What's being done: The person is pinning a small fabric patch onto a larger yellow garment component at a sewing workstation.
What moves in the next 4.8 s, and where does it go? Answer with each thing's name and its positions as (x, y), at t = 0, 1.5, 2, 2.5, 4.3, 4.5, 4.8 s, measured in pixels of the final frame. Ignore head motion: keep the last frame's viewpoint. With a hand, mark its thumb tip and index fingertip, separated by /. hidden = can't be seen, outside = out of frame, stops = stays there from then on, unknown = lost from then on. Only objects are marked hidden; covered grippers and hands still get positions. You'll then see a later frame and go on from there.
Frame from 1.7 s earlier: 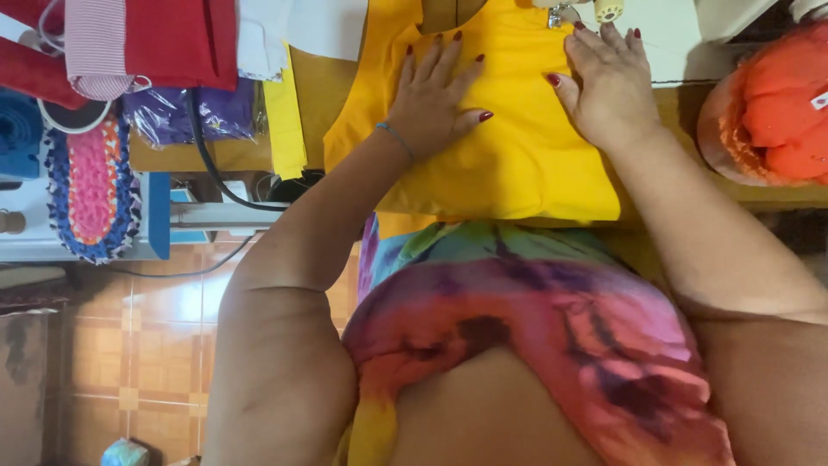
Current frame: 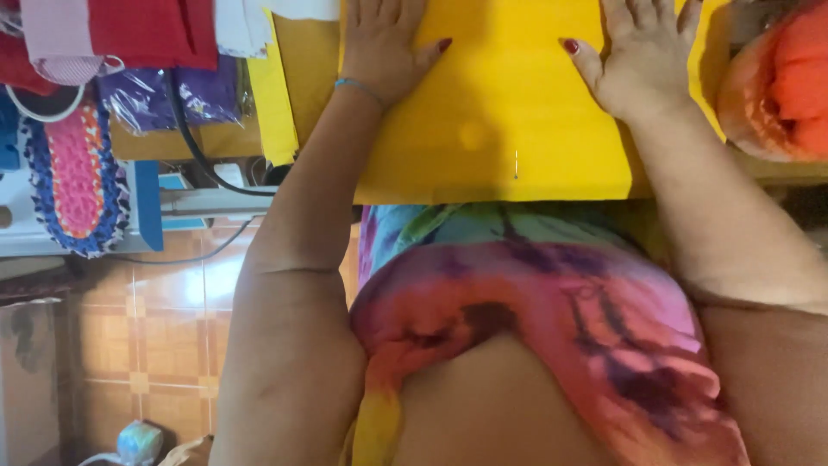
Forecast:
large yellow fabric panel: (517, 67) (514, 156) stops
orange and green embroidered patch: hidden hidden hidden (541, 67) hidden (521, 73) (520, 75)
left hand: (446, 40)/outside (421, 86)/(405, 46) (427, 59)/(568, 90) (445, 94)/(481, 60) unknown

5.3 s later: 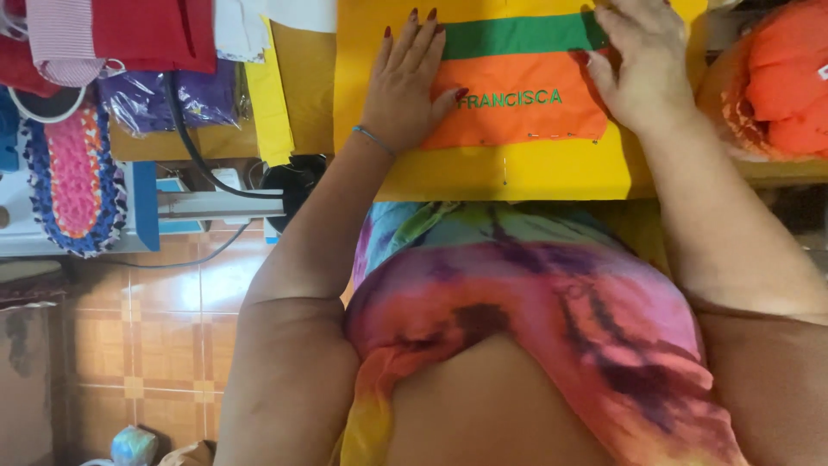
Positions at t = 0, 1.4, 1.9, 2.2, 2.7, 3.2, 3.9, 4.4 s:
orange and green embroidered patch: (512, 80) hidden (507, 96) (504, 109) (508, 131) stops

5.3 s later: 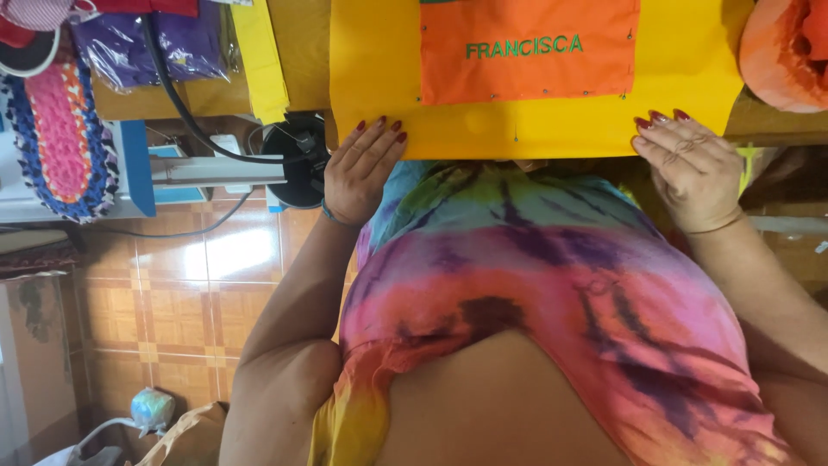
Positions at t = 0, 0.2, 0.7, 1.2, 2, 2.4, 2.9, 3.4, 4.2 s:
large yellow fabric panel: (520, 116) (520, 115) (512, 112) (512, 104) (515, 25) stops
left hand: (391, 148)/(405, 138) (371, 146)/(389, 135) (358, 149)/(377, 135) (360, 161)/(373, 135) outside outside outside outside outside
right hand: (642, 143)/(633, 146) (645, 143)/(633, 146) (675, 133)/(666, 135) (722, 172)/(689, 135) outside outside outside outside outside

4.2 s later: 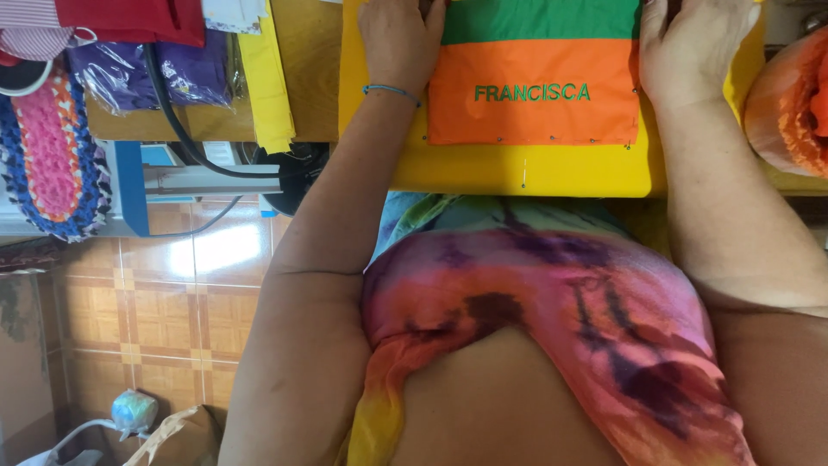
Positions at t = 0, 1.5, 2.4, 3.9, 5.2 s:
orange and green embroidered patch: (534, 71) (662, 299) (645, 279) (644, 242) (578, 199)
left hand: outside/(424, 13) (481, 316)/(481, 299) (646, 248)/(645, 231) (650, 212)/(667, 188) (506, 154)/(522, 147)
right hand: outside outside (663, 208)/(662, 193) (656, 176)/(656, 147) (674, 166)/(685, 162)

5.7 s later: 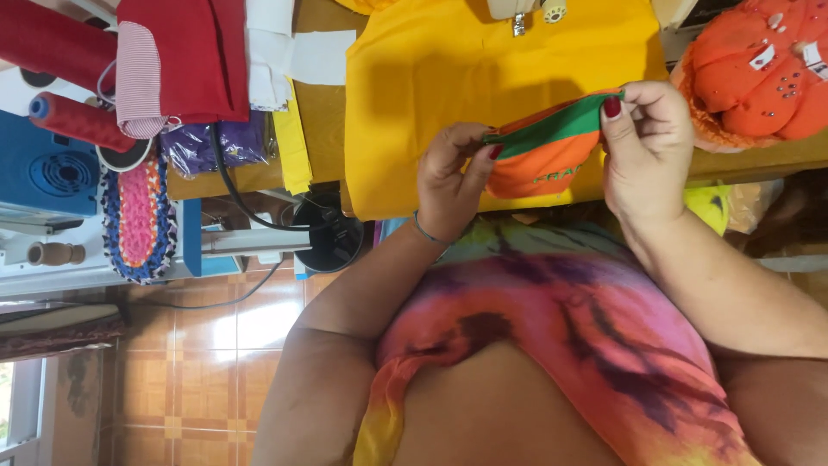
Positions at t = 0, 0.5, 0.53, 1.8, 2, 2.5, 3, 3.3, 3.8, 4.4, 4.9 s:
orange and green embroidered patch: (546, 153) (539, 202) (542, 208) (555, 214) (547, 214) (534, 229) (533, 232) (533, 233) (531, 234) (522, 235) (524, 237)
small sewing pin: hidden hidden hidden hidden hidden (567, 186) (565, 194) (563, 196) (563, 198) (564, 204) hidden
left hand: (487, 147)/(484, 136) (551, 200)/(538, 157) (548, 201)/(535, 166) (544, 174)/(553, 173) (539, 175)/(547, 177) (543, 198)/(553, 191) (545, 201)/(549, 200) stops
right hand: (612, 99)/(620, 95) (546, 178)/(532, 171) (548, 182)/(532, 174) (635, 162)/(637, 159) (599, 165)/(600, 166) (576, 180)/(577, 181) (586, 186)/(587, 187) (583, 189)/(585, 188) (583, 189)/(583, 191) (576, 206)/(581, 209) (576, 213)/(583, 214)

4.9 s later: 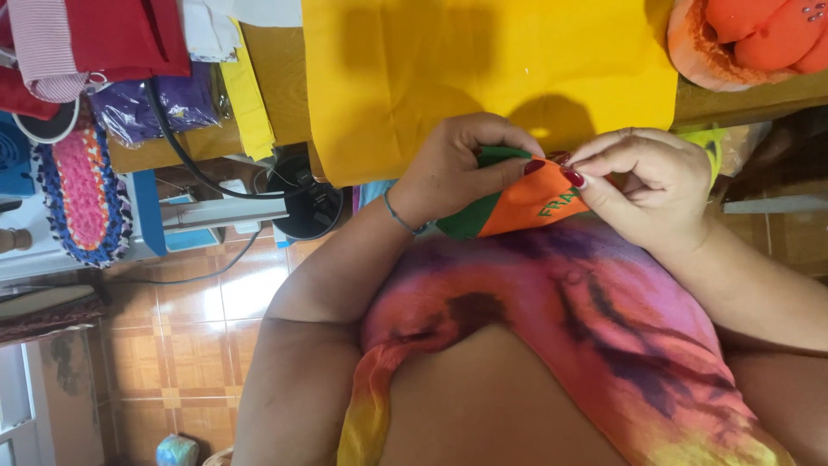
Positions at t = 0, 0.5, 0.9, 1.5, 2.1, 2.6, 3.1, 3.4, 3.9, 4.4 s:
orange and green embroidered patch: (515, 199) (522, 198) (519, 199) (511, 203) (509, 208) (511, 210) (512, 212) (540, 165) (539, 171) (552, 177)
left hand: (535, 164)/(540, 162) (544, 164)/(548, 161) (540, 164)/(545, 162) (551, 167)/(555, 161) (547, 173)/(552, 167) (549, 174)/(555, 169) (550, 175)/(553, 169) (531, 143)/(496, 125) (541, 145)/(508, 133) (525, 180)/(494, 170)
right hand: (573, 170)/(581, 171) (574, 171)/(587, 171) (568, 169)/(583, 171) (571, 174)/(583, 176) (578, 179)/(593, 182) (573, 182)/(583, 182) (564, 181)/(576, 177) (584, 157)/(596, 157) (573, 166)/(585, 166) (611, 68)/(519, 56)

